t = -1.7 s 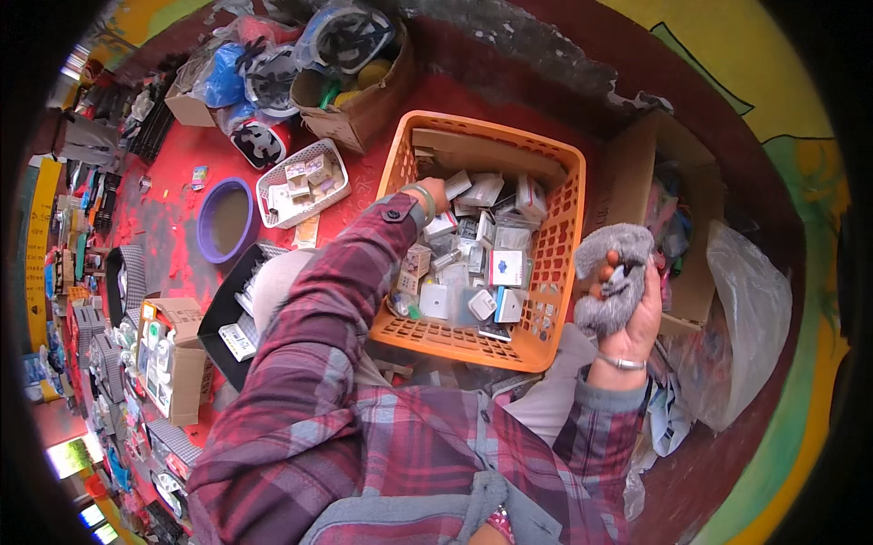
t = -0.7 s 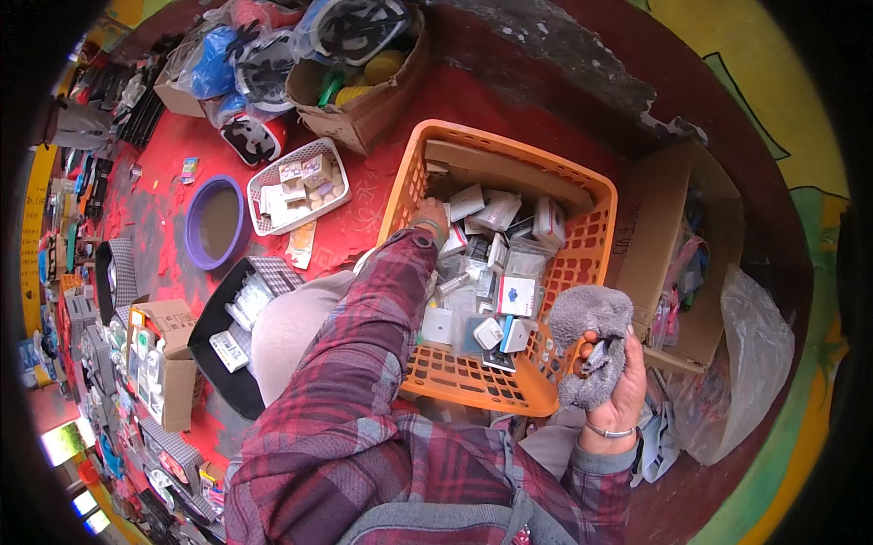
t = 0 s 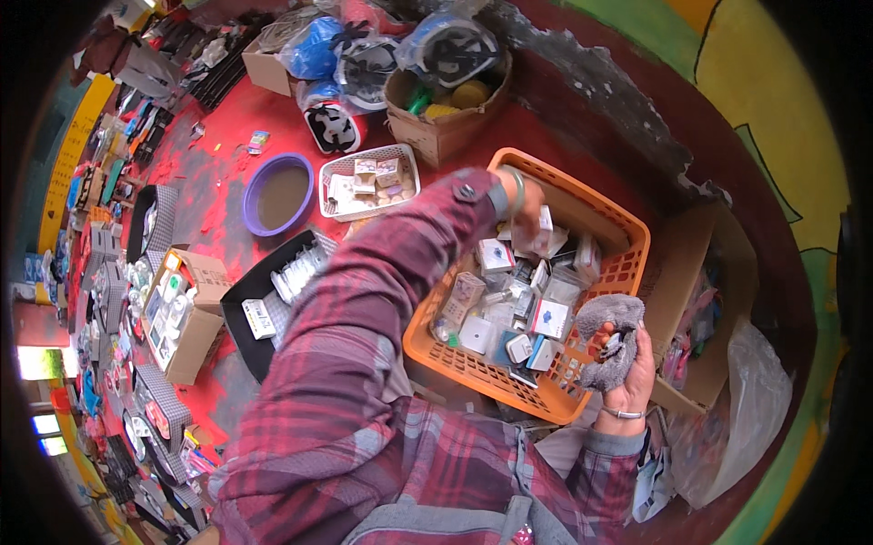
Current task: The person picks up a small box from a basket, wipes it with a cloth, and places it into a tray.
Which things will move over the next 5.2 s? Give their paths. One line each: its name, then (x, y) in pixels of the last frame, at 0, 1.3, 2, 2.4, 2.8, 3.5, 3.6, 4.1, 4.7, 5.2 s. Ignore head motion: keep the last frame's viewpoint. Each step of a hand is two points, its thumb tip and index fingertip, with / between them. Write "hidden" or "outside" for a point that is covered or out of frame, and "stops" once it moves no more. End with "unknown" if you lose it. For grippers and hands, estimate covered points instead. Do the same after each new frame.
grey cloth: (608, 334) (600, 321) (613, 336) (609, 333) (611, 332) (614, 323) (613, 322) (618, 323) (659, 360) (656, 366)
small pink and beige box: (462, 296) (462, 296) (466, 285) (479, 285) (494, 285) (394, 161) (385, 175) (397, 170) (382, 170) (382, 170)
left hand: (525, 235)/(523, 218) (450, 156)/(444, 153) (477, 299)/(456, 274) (482, 304)/(467, 281) (500, 283)/(498, 273) (376, 156)/(381, 153) (370, 171)/(377, 170) (372, 153)/(366, 155) (529, 268)/(529, 249) (534, 252)/(546, 231)
right hand: (640, 325)/(623, 316) (631, 312)/(616, 305) (647, 325)/(630, 314) (642, 324)/(626, 312) (644, 321)/(629, 311) (644, 310)/(632, 298) (644, 311)/(632, 300) (649, 315)/(635, 305) (694, 365)/(677, 349) (691, 377)/(674, 360)

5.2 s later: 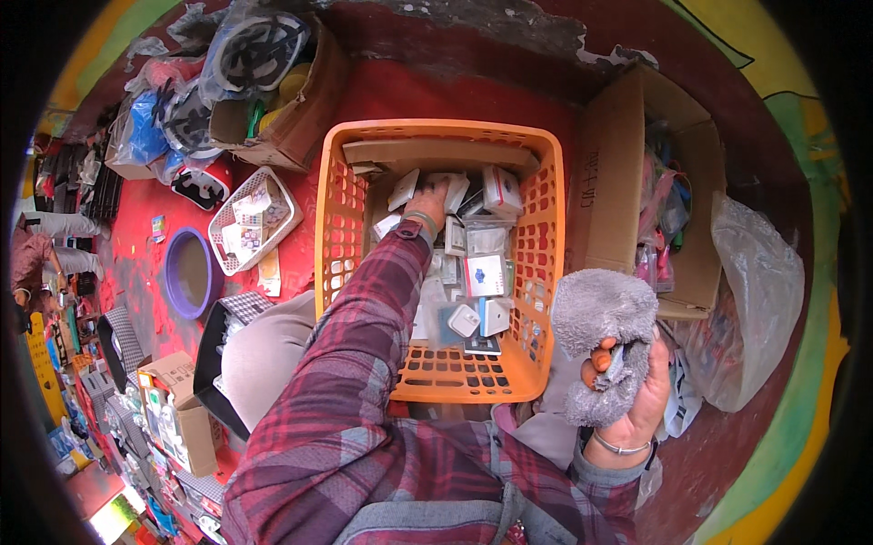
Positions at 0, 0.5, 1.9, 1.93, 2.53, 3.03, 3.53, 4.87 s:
grey cloth: (604, 334) (579, 326) (393, 259) (403, 256) (454, 246) (551, 219) (519, 250) (396, 370)
white box with blue logo in clear plastic bag: (387, 226) (402, 243) (381, 273) (392, 258) (362, 262) (411, 364) (433, 321) (445, 317)
left hand: (440, 209)/(442, 180) (393, 235)/(395, 230) (312, 235)/(410, 198) (326, 236)/(417, 205) (306, 256)/(413, 183) (357, 299)/(467, 214) (464, 303)/(472, 241) (421, 309)/(441, 286)
right hand: (662, 333)/(629, 319) (632, 312)/(600, 297) (365, 350)/(373, 282) (353, 347)/(360, 284) (384, 338)/(390, 269) (517, 233)/(512, 195) (535, 226)/(513, 201) (486, 422)/(436, 411)

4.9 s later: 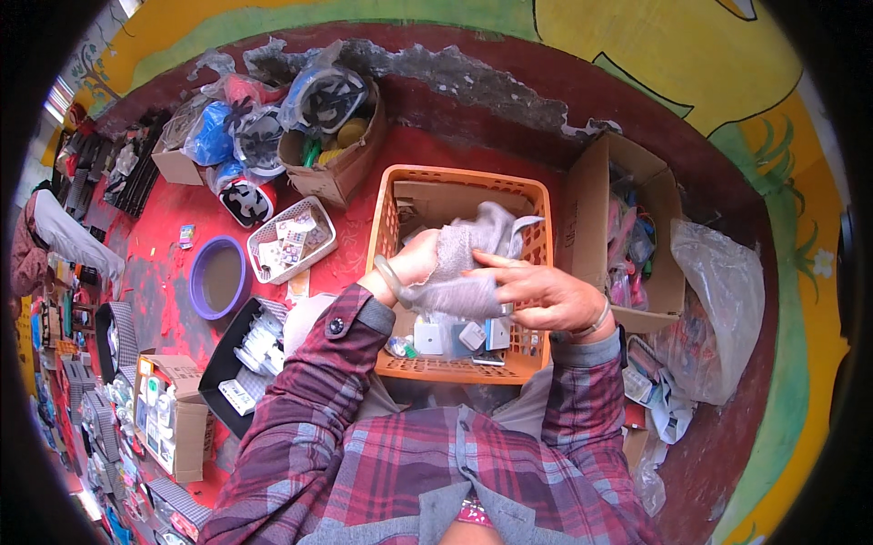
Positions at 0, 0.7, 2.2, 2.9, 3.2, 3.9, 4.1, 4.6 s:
grey cloth: (464, 272) (461, 283) (475, 311) (503, 260) (481, 263) (473, 277) (479, 282) (505, 275)
white box with blue logo in clear plastic bag: (494, 238) hidden (459, 282) (448, 270) (444, 282) (443, 266) (450, 259) (455, 282)
left hand: (470, 259)/(480, 251) (466, 285)/(475, 271) (452, 307)/(454, 287) (442, 283)/(442, 266) (440, 294)/(443, 270) (447, 288)/(445, 264) (458, 284)/(462, 263) (445, 285)/(456, 260)
right hand: (518, 315)/(488, 299) (456, 273)/(477, 250) (477, 285)/(506, 291) (551, 235)/(518, 221) (487, 295)/(471, 263) (473, 286)/(472, 269) (472, 278)/(477, 264) (500, 283)/(502, 270)

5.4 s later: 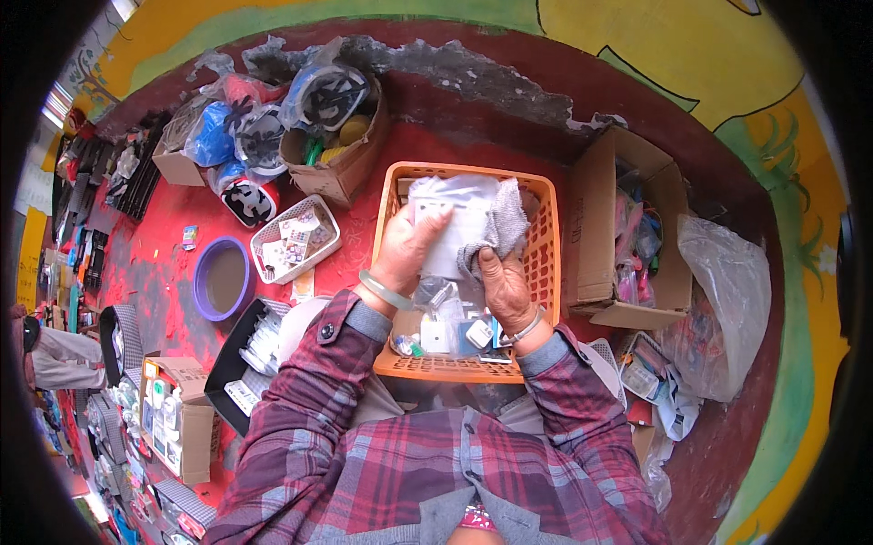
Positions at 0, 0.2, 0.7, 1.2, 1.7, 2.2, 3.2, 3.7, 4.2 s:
grey cloth: (501, 229) (488, 250) (483, 260) (505, 251) (523, 229) (478, 228) (563, 216) (525, 253) (518, 258)
white box with blue logo in clear plastic bag: (453, 222) (448, 225) (456, 221) (466, 226) (442, 208) (453, 206) (474, 251) (470, 270) (477, 272)
left hand: (447, 209)/(456, 199) (446, 204)/(452, 191) (450, 212)/(450, 199) (460, 212)/(457, 198) (407, 190)/(444, 174) (419, 205)/(472, 197) (467, 255)/(489, 233) (471, 263)/(489, 255) (484, 285)/(498, 265)
right hand: (479, 254)/(471, 225) (471, 259)/(472, 232) (489, 241)/(479, 223) (506, 236)/(500, 218) (550, 226)/(540, 204) (461, 288)/(459, 241) (610, 208)/(581, 189) (541, 257)/(522, 228) (517, 238)/(513, 222)

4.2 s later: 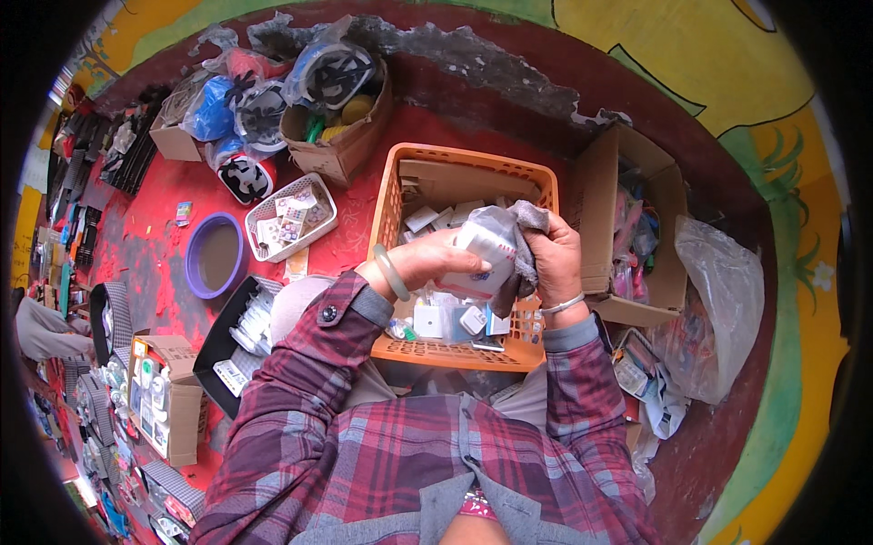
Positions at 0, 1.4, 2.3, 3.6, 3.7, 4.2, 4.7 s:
grey cloth: (521, 245) (475, 219) (493, 194) (511, 229) (503, 239) (489, 240) (500, 243)
white box with blue logo in clear plastic bag: (479, 256) (467, 242) (464, 218) (479, 214) (478, 214) (449, 186) (474, 195)
left hand: (487, 269)/(500, 251) (486, 276)/(504, 238) (464, 239)/(486, 205) (453, 191)/(485, 185) (462, 199)/(482, 190) (432, 178)/(444, 167) (461, 192)/(468, 175)
right hand: (521, 225)/(518, 208) (479, 243)/(484, 199) (487, 233)/(488, 193) (533, 195)/(508, 182) (529, 195)/(503, 183) (526, 212)/(496, 199) (522, 211)/(510, 194)

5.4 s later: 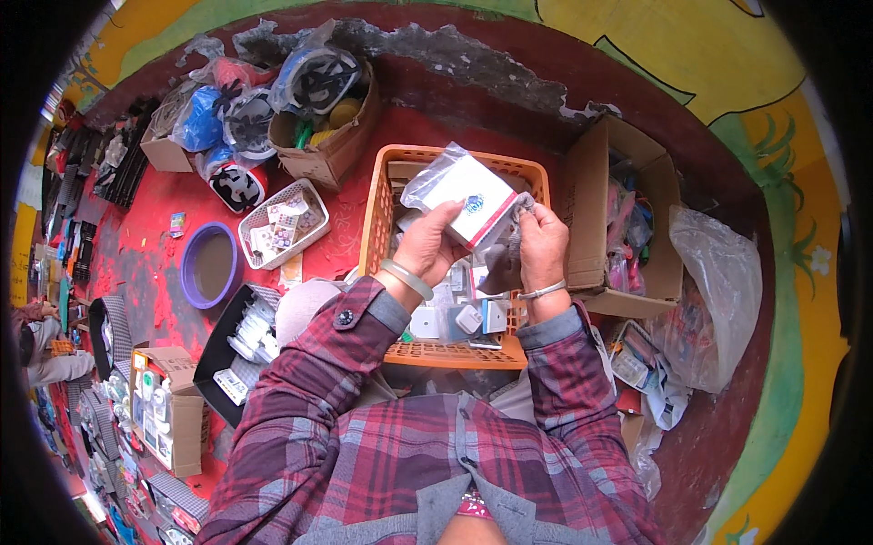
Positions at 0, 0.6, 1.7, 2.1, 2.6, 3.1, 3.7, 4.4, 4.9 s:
grey cloth: (506, 243) (522, 222) (525, 224) (556, 200) (536, 212) (516, 247) (544, 265) (511, 244) (525, 235)
white box with blue logo in clear plastic bag: (465, 198) (455, 193) (441, 181) (499, 245) (472, 219) (451, 202) (486, 242) (438, 185) (476, 224)
left hand: (456, 200)/(466, 194) (442, 193)/(451, 182) (425, 182)/(438, 170) (485, 238)/(503, 230) (458, 212)/(472, 206) (436, 197)/(450, 184) (459, 234)/(496, 220) (426, 184)/(439, 166) (489, 240)/(486, 207)
right hand: (519, 210)/(510, 208) (530, 199)/(533, 185) (556, 195)/(536, 191) (565, 194)/(555, 178) (542, 199)/(544, 189) (545, 201)/(548, 186) (553, 210)/(535, 198) (472, 237)/(465, 210) (492, 227)/(500, 201)

